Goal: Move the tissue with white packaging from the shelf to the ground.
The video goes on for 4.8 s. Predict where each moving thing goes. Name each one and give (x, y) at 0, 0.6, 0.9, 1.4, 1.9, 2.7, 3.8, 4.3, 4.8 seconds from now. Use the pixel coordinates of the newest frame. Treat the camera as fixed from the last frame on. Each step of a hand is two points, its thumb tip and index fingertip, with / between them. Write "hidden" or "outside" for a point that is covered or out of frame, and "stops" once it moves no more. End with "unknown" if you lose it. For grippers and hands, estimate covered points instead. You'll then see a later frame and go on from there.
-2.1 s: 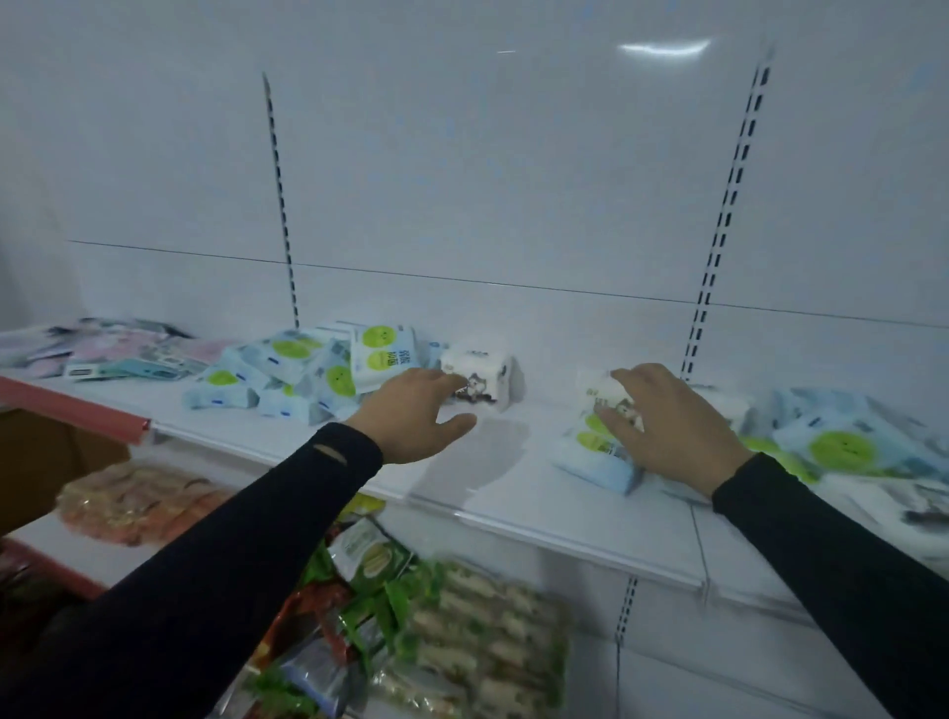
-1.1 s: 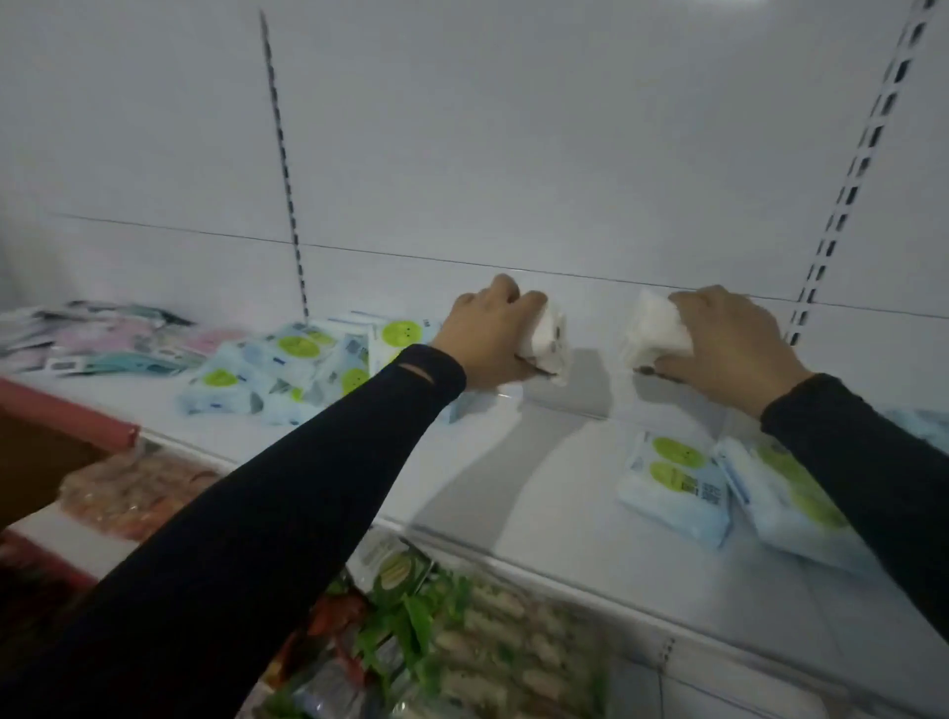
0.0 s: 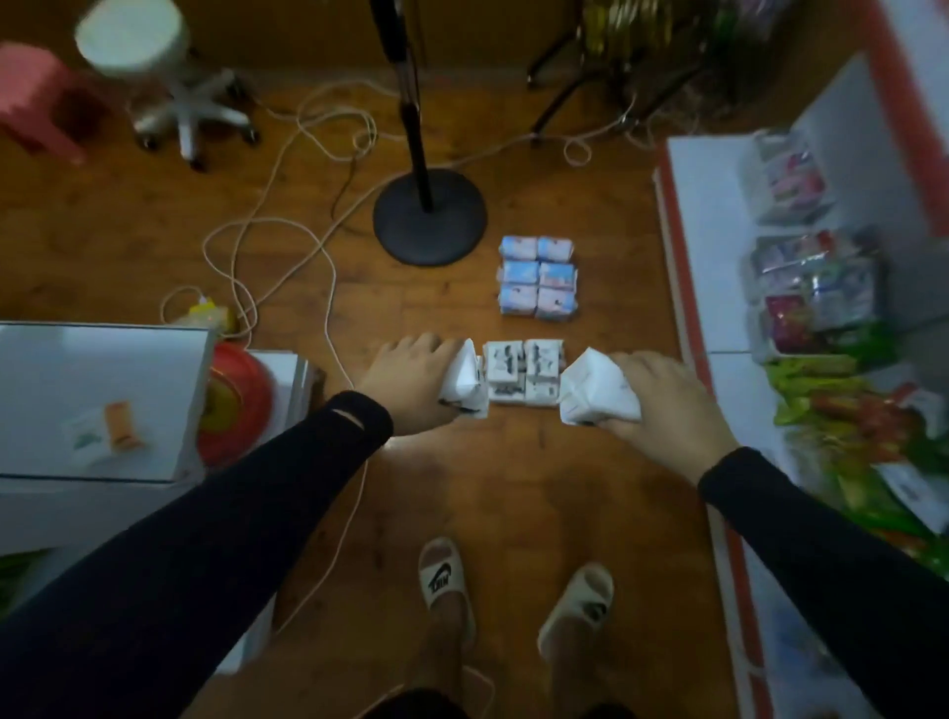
white tissue pack: (464, 379) (513, 420) stops
white tissue pack: (596, 388) (535, 425) (536, 420) (546, 423) stops
left hand: (471, 411)/(461, 343) (509, 429)/(509, 403) (504, 422)/(508, 400) (600, 312)/(590, 292) unknown
right hand: (594, 424)/(610, 361) (537, 438)/(541, 413) (540, 437)/(541, 407) (671, 336)/(693, 302) unknown

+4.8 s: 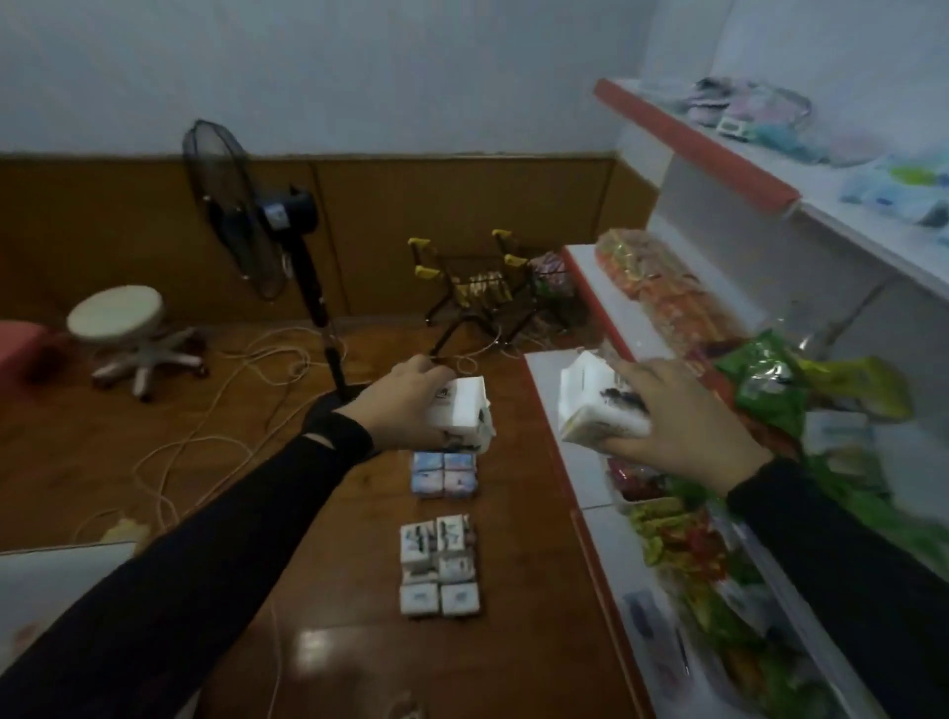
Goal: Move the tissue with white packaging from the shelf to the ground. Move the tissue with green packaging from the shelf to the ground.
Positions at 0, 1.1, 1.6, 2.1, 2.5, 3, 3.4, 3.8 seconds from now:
white tissue pack: (463, 414) (431, 570) hidden hidden hidden hidden hidden hidden
white tissue pack: (601, 400) (452, 564) (455, 527) hidden hidden hidden hidden hidden
left hand: (461, 437)/(458, 376) (426, 588)/(426, 561) (445, 511)/(443, 498) (628, 262)/(633, 236) (923, 141)/(927, 109) outside outside outside
right hand: (588, 442)/(608, 356) (457, 586)/(457, 552) (481, 520)/(487, 502) (687, 278)/(708, 249) outside outside outside outside

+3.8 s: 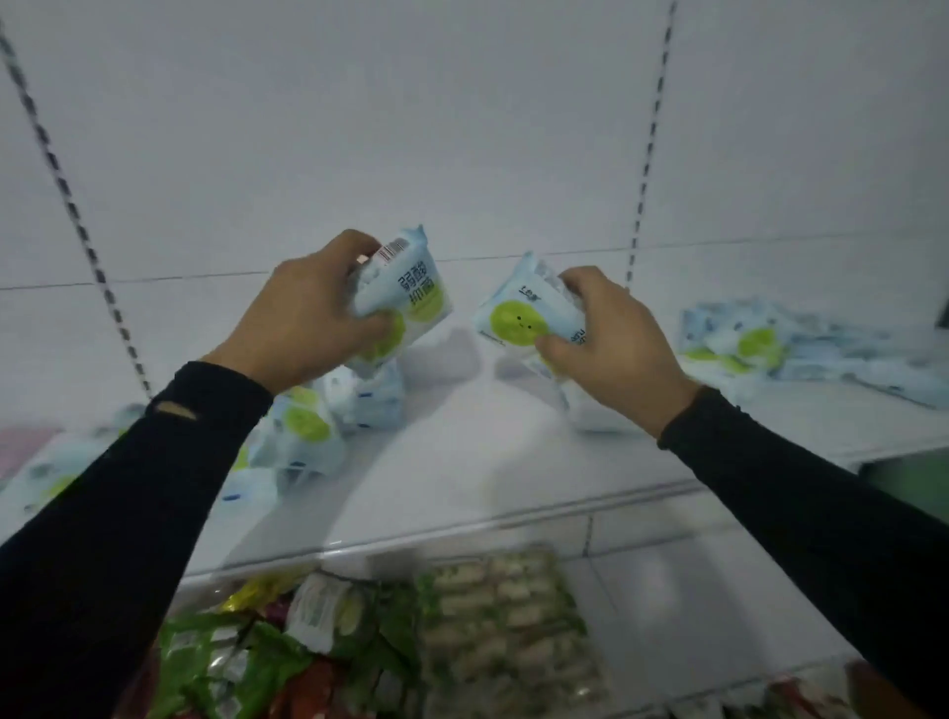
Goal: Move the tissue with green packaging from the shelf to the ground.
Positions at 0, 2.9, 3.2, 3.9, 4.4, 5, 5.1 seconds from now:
blue-green tissue pack: (397, 297) outside stops
blue-green tissue pack: (531, 314) outside stops
blue-green tissue pack: (753, 344) (753, 344) (753, 344) (753, 344) (787, 330) (776, 326) (790, 327)
blue-green tissue pack: (908, 379) (908, 379) (908, 379) (908, 379) (900, 378) (870, 350) (870, 355)

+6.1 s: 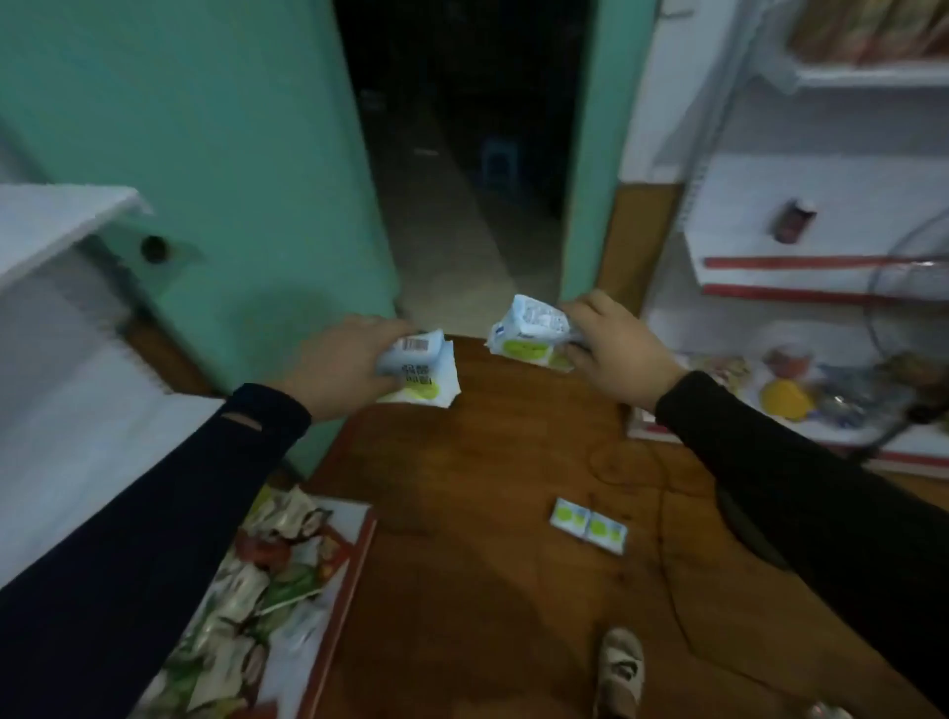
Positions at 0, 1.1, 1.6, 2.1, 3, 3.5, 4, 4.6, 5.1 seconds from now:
blue-green tissue pack: (420, 369) hidden (581, 490) stops
blue-green tissue pack: (531, 332) hidden (619, 491) stops
blue-green tissue pack: hidden hidden hidden hidden hidden outside outside outside (527, 313)
blue-green tissue pack: outside outside outside outside outside outside outside (41, 177) (618, 318)

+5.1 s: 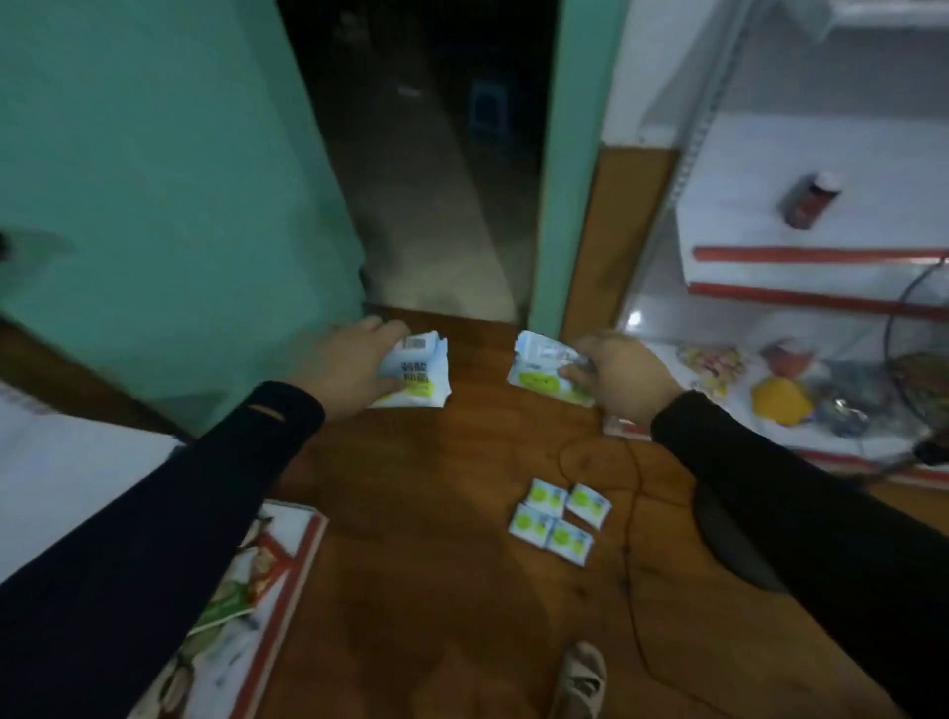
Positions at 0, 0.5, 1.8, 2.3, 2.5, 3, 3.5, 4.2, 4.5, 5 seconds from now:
blue-green tissue pack: (414, 371) (552, 477) (547, 492) stops
blue-green tissue pack: (550, 368) (615, 497) (589, 515) stops
blue-green tissue pack: outside outside outside outside outside outside outside hidden outside (527, 432)
blue-green tissue pack: outside outside outside outside outside outside outside outside (38, 286) (617, 436)
left hand: (404, 385)/(406, 344) (546, 473)/(552, 455) (461, 351)/(443, 335) outside unknown
right hand: (565, 367)/(571, 355) (623, 498)/(624, 491) (536, 358)/(538, 336) outside outside unknown

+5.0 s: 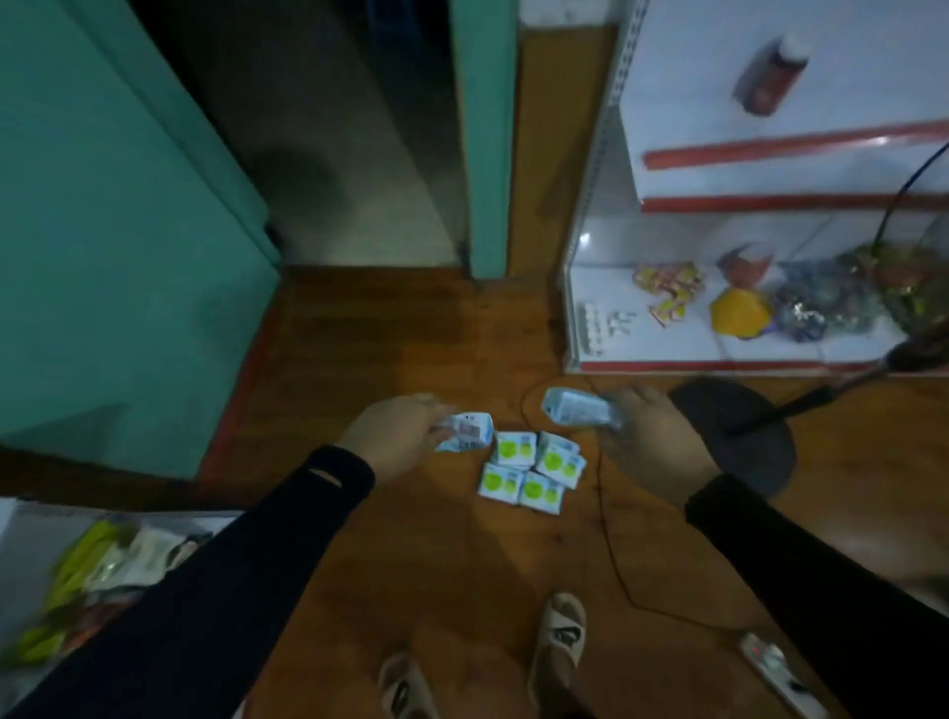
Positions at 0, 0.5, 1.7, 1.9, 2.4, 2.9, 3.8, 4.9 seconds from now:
blue-green tissue pack: (466, 431) (513, 469) (498, 493) stops
blue-green tissue pack: (580, 408) (551, 486) (537, 517) stops
left hand: (454, 419)/(456, 405) (500, 481)/(505, 471) outside unknown
right hand: (602, 432)/(602, 400) (557, 499)/(560, 481) (233, 355)/(239, 263) outside unknown

